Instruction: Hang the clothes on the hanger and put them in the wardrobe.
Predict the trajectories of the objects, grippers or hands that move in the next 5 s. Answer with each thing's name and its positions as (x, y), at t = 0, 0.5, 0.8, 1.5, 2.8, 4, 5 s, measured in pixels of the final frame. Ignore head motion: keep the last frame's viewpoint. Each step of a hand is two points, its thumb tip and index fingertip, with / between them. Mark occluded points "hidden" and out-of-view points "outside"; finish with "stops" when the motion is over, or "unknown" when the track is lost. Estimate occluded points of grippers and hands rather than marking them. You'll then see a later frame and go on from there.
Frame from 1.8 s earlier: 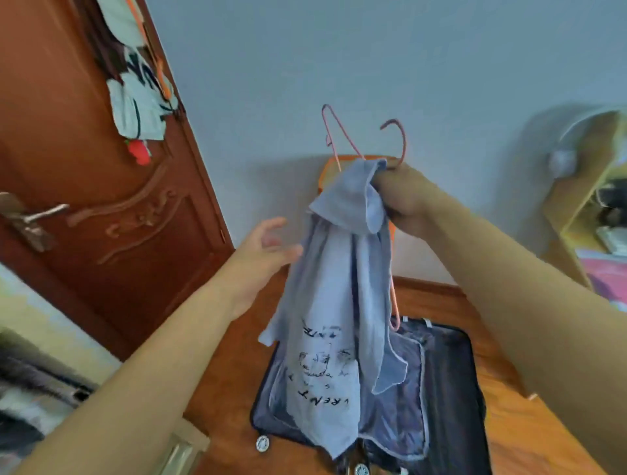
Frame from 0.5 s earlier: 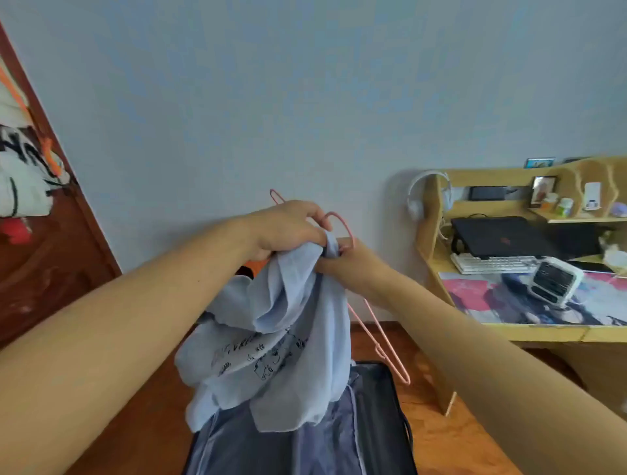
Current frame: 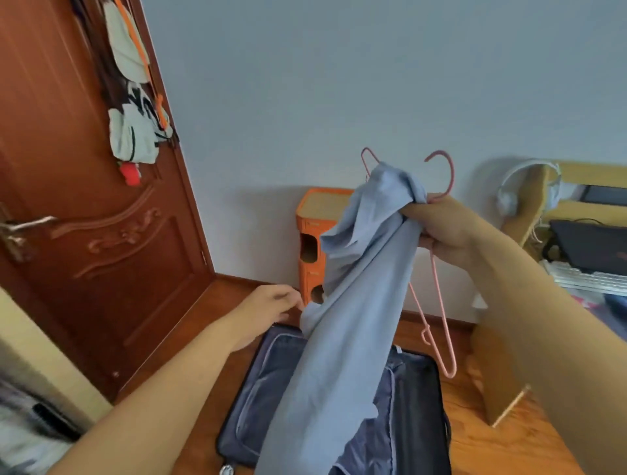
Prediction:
light blue printed T-shirt: (353, 313) (448, 304) (459, 299) (385, 399) (367, 411) (348, 424) (289, 418)
pink hanger: (426, 257) (501, 267) (571, 267) (439, 332) (413, 355) (439, 387) (376, 357)
left hand: (296, 295)/(303, 309) (417, 312)/(407, 273) (404, 254)/(414, 264) (412, 288)/(419, 303) (330, 398)/(336, 391) (290, 338)/(297, 336) (278, 286)/(265, 302)
right hand: (393, 208)/(385, 207) (452, 222)/(444, 228) (524, 202)/(528, 207) (395, 305)/(383, 286) (371, 302)/(370, 305) (418, 345)/(405, 340) (375, 337)/(375, 356)

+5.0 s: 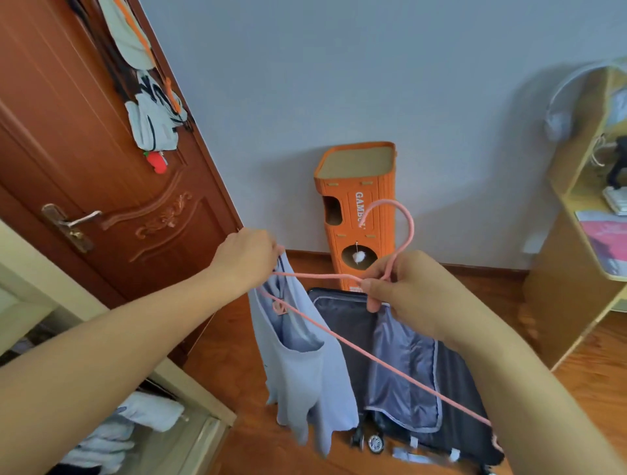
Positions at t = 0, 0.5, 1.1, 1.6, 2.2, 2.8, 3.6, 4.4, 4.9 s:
light blue printed T-shirt: (302, 362) (335, 345) (326, 275) (287, 286) (302, 304) (358, 272) (314, 290) outside hidden
pink hanger: (367, 299) (351, 292) (405, 131) (340, 110) (263, 163) (353, 99) (254, 130) outside hidden
left hand: (280, 244)/(268, 260) (329, 225)/(318, 248) (359, 124)/(353, 125) (284, 110)/(292, 111) (218, 168)/(224, 158) (195, 197)/(202, 194) (209, 149)/(216, 159) outside unknown
right hand: (367, 279)/(366, 297) (357, 282)/(357, 299) (426, 126)/(440, 124) (348, 249)/(353, 249) (387, 185)/(378, 162) (405, 116)/(437, 135) (404, 168)/(391, 173) outside unknown

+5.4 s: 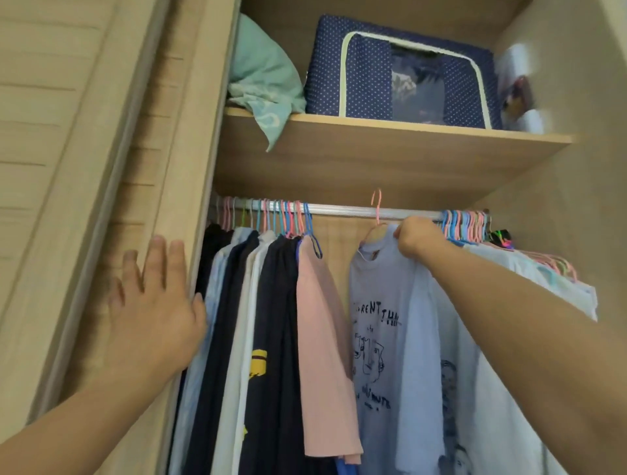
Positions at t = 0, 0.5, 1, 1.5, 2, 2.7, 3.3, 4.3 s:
light blue printed T-shirt: (392, 362) (411, 357) stops
louvered sliding wardrobe door: (162, 206) (252, 190) (252, 190) (252, 190) (252, 190) (252, 190) (252, 190) (139, 362)
pink T-shirt: (325, 357) (325, 357) (323, 344) (366, 349) (395, 360) stops
black shirts with yellow print: (271, 357) (271, 357) (264, 359) (336, 357) (356, 350) (356, 350) (338, 351) (368, 393)
bunch of white shirts: (470, 372) (477, 362) (445, 354) (439, 346) (477, 374) (462, 373) (462, 367) (480, 391)
cream and white shirts: (240, 353) (240, 353) (240, 353) (240, 353) (348, 358) (363, 351) stops
pale blue long shirts: (204, 343) (204, 343) (204, 343) (204, 343) (204, 343) (234, 358) (251, 259) (251, 259)
left hand: (192, 295)/(168, 247) (276, 286)/(259, 257) (310, 255)/(300, 249) (386, 241)/(373, 252) (320, 264)/(323, 264) (273, 258)/(268, 247) (350, 244)/(334, 250) (173, 453)/(126, 412)
right hand: (405, 241)/(402, 240) (462, 242)/(470, 235) (405, 238)/(411, 247) (418, 240)/(425, 242) (422, 264)/(418, 250) (391, 246)/(393, 253) (423, 235)/(417, 237) (384, 413)/(409, 341)

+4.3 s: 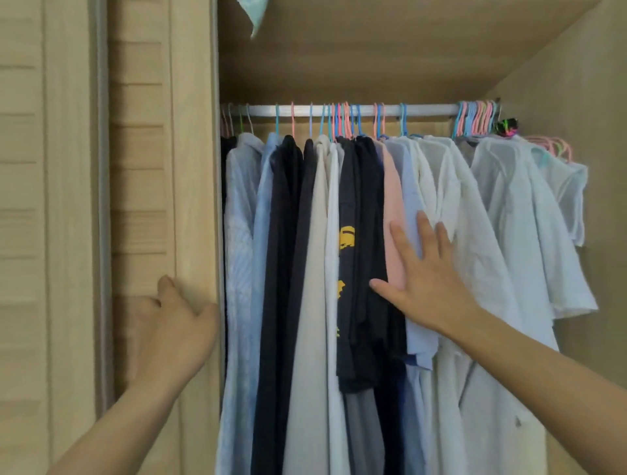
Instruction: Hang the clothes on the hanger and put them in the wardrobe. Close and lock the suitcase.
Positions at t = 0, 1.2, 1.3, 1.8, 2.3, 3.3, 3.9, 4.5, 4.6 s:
louvered sliding wardrobe door: (165, 235) (347, 293) (365, 299) (435, 328) (438, 341) outside hidden hidden hidden
left hand: (207, 307)/(165, 283) (480, 411)/(468, 350) (498, 418)/(478, 357) (625, 457)/(596, 395) outside/(596, 404) unknown
right hand: (373, 278)/(398, 221) (562, 352)/(540, 357) outside/(625, 337) outside outside unknown

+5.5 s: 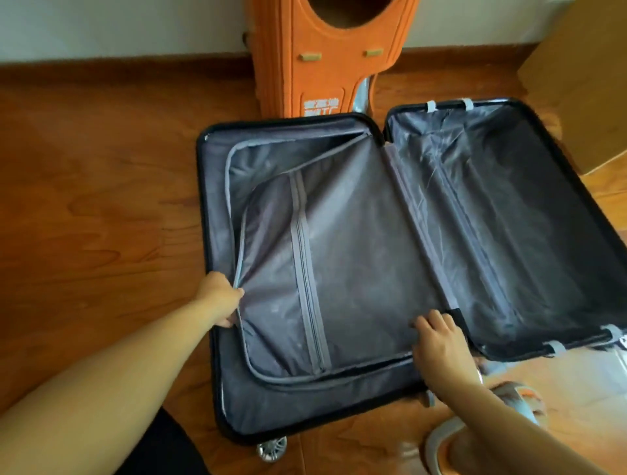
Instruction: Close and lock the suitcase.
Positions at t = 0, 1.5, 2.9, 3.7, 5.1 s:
gray suitcase divider flap: (333, 260) (321, 228) (321, 243) (323, 255) (375, 193)
gray strap with round clasp: (556, 349) (556, 349) (556, 349) (556, 349) outside
left hand: (240, 291)/(234, 296) (204, 217)/(209, 231) (208, 238)/(215, 250) (241, 317)/(232, 320) (461, 292)/(451, 292)
right hand: (426, 353)/(419, 337) (366, 120)/(365, 111) (248, 270)/(249, 278) (433, 362)/(426, 361) outside

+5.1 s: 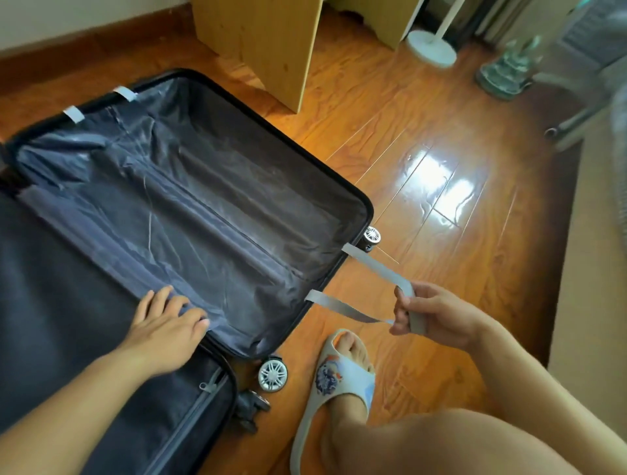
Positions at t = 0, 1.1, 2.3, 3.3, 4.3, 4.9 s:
gray strap with round clasp: (392, 299) (262, 178) (218, 210) (256, 202) (247, 199) (239, 197)
gray strap with ring buckle: (102, 103) (102, 103) (102, 96) (171, 157) (179, 149) (176, 146)
left hand: (204, 316)/(207, 314) (229, 178)/(239, 175) (202, 209)/(203, 208) (211, 193)/(212, 197) (206, 176)/(208, 175) (209, 180)/(208, 178)
right hand: (392, 304)/(394, 303) (232, 137)/(249, 158) (115, 98)/(101, 83) (240, 195)/(241, 204) (230, 189)/(229, 199) (221, 187)/(215, 194)

